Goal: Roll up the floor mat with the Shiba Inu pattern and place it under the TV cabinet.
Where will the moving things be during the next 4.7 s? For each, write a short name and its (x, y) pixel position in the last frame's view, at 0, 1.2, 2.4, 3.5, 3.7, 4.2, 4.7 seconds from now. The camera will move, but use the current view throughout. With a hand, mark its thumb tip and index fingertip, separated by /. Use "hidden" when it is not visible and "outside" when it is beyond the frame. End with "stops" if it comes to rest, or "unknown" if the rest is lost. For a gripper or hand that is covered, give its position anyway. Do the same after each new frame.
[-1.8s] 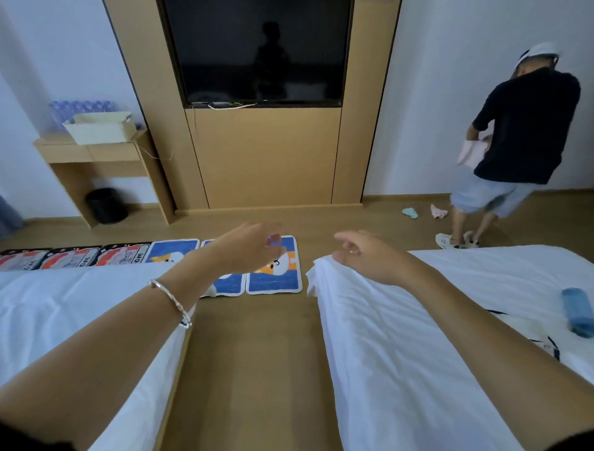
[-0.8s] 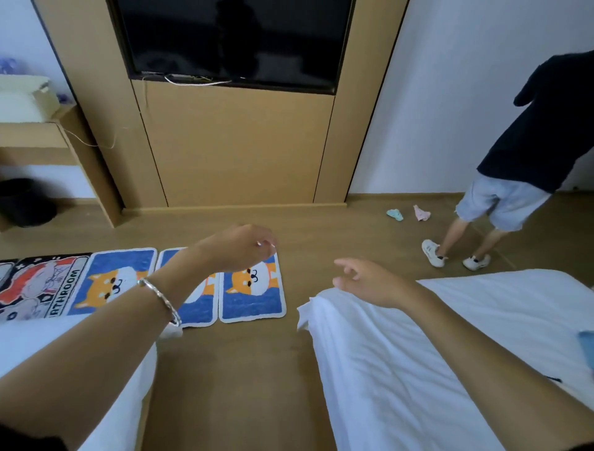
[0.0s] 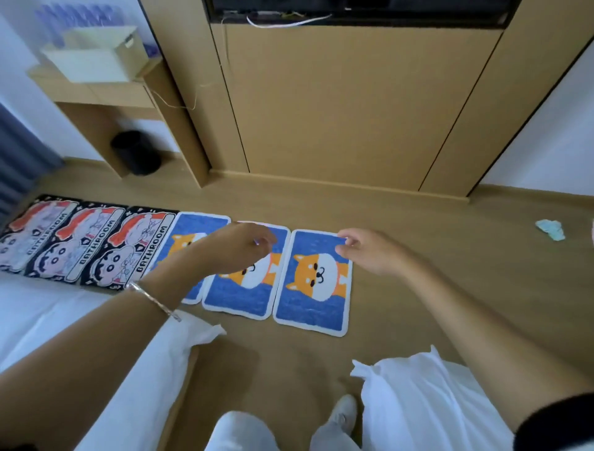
left hand: (269, 239)/(277, 238) (290, 318)/(293, 311) (299, 320)/(298, 318) (297, 329)/(301, 323) (291, 331)/(300, 320) (292, 324)/(297, 323) (289, 331)/(296, 317)
right hand: (336, 244)/(336, 232) (315, 325)/(315, 322) (320, 327)/(319, 322) (323, 336)/(318, 326) (321, 333)/(322, 333) (323, 329)/(324, 327) (322, 335)/(322, 325)

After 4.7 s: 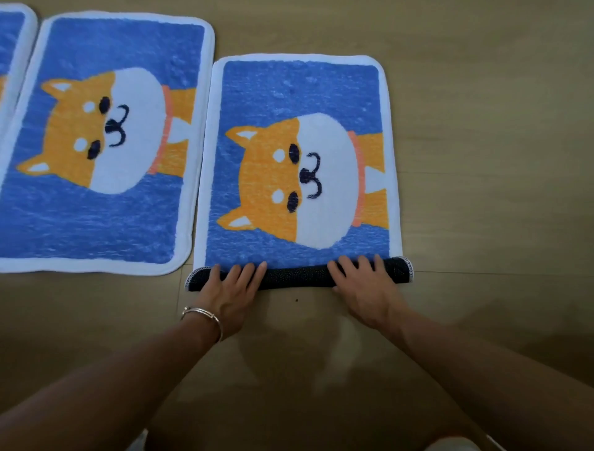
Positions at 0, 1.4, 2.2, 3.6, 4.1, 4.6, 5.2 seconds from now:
blue Shiba Inu floor mat: (300, 175) (297, 195) (296, 198) (298, 201) (298, 204) (296, 222) (297, 214)
left hand: (246, 292)/(263, 253) (248, 291)/(264, 266) (251, 291)/(259, 271) (251, 283)/(266, 262) (260, 287)/(275, 264) (268, 312)/(281, 276) (290, 281)/(276, 260)
right hand: (340, 284)/(334, 259) (355, 304)/(347, 280) (343, 290)/(337, 278) (340, 290)/(337, 276) (341, 288)/(333, 277) (320, 337)/(325, 291) (315, 290)/(326, 265)

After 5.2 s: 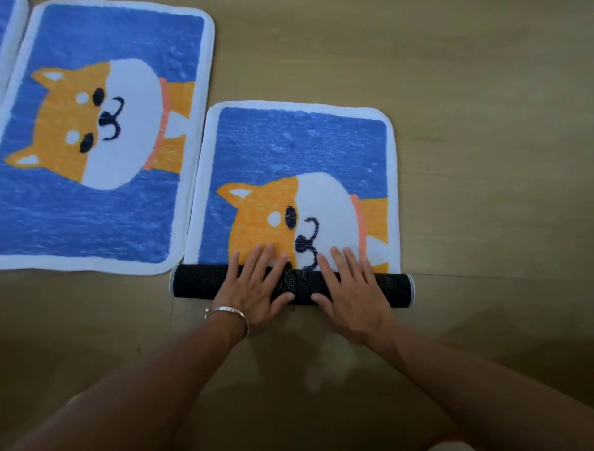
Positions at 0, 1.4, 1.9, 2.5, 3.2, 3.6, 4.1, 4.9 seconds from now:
blue Shiba Inu floor mat: (297, 214) (299, 186) (300, 184) (296, 252) (296, 244) (297, 230) (299, 222) (296, 263)
left hand: (289, 283)/(274, 261) (293, 225)/(272, 183) (257, 225)/(266, 203) (251, 297)/(260, 279) (272, 282)/(278, 234) (272, 266)/(282, 202) (264, 271)/(290, 205) (276, 290)/(282, 252)
right hand: (314, 293)/(325, 267) (311, 267)/(320, 211) (340, 228)/(319, 193) (332, 300)/(314, 252) (325, 280)/(306, 220) (330, 284)/(316, 232) (324, 243)/(311, 201) (316, 297)/(308, 235)

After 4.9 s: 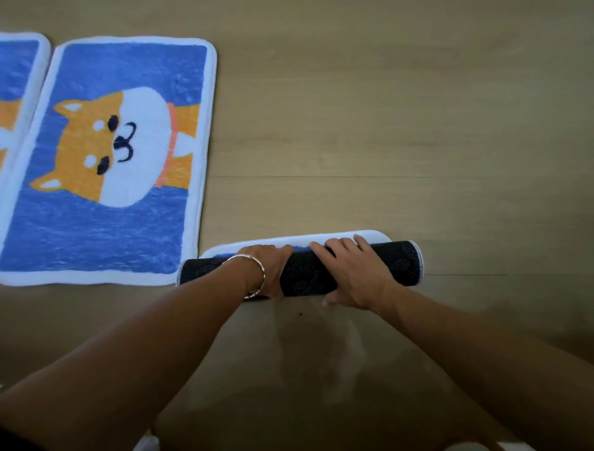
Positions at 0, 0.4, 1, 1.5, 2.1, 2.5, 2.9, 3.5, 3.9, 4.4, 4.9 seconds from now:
blue Shiba Inu floor mat: (301, 268) (300, 265) (300, 269) (302, 256) (301, 237) (303, 239) (292, 269) hidden hidden hidden hidden
left hand: (283, 294)/(287, 258) (287, 288)/(299, 232) (293, 294)/(304, 234) (296, 274)/(293, 235) (294, 257)/(292, 215) (294, 252)/(300, 206) (276, 263)/(294, 235) unknown
right hand: (321, 300)/(311, 240) (320, 284)/(314, 247) (309, 296)/(311, 247) (310, 282)/(321, 241) (310, 254)/(322, 221) (308, 255)/(323, 226) (316, 281)/(315, 246) unknown

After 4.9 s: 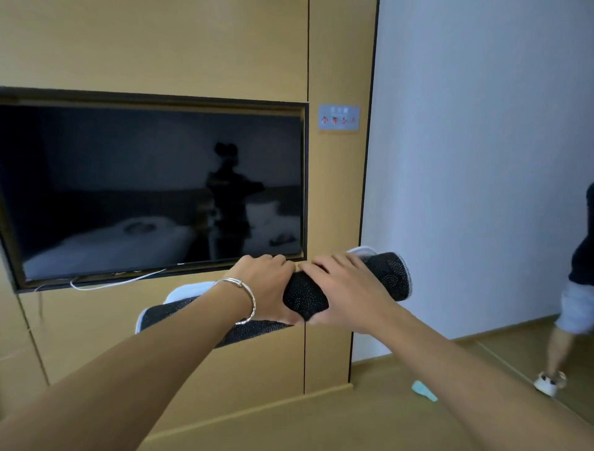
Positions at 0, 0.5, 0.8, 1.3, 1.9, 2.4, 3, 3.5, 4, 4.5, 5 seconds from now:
blue Shiba Inu floor mat: (283, 298) (223, 232) (246, 223) (308, 235) (323, 248) (331, 261) (350, 303) (344, 360) (334, 403) (328, 400) (328, 392)
left hand: (305, 316)/(290, 273) (246, 215)/(217, 220) (255, 208)/(249, 230) (291, 262)/(305, 221) (315, 259)/(318, 241) (328, 271)/(329, 257) (348, 311)/(344, 300) (339, 362)/(338, 354) (329, 406)/(327, 397) (321, 410)/(319, 396) (322, 405)/(321, 387)
right hand: (305, 316)/(300, 268) (227, 265)/(246, 226) (262, 257)/(267, 209) (320, 254)/(317, 227) (338, 261)/(332, 241) (352, 272)/(345, 257) (368, 311)/(359, 299) (365, 368)/(355, 355) (355, 410)/(345, 396) (346, 407)/(337, 392) (343, 403)/(335, 387)

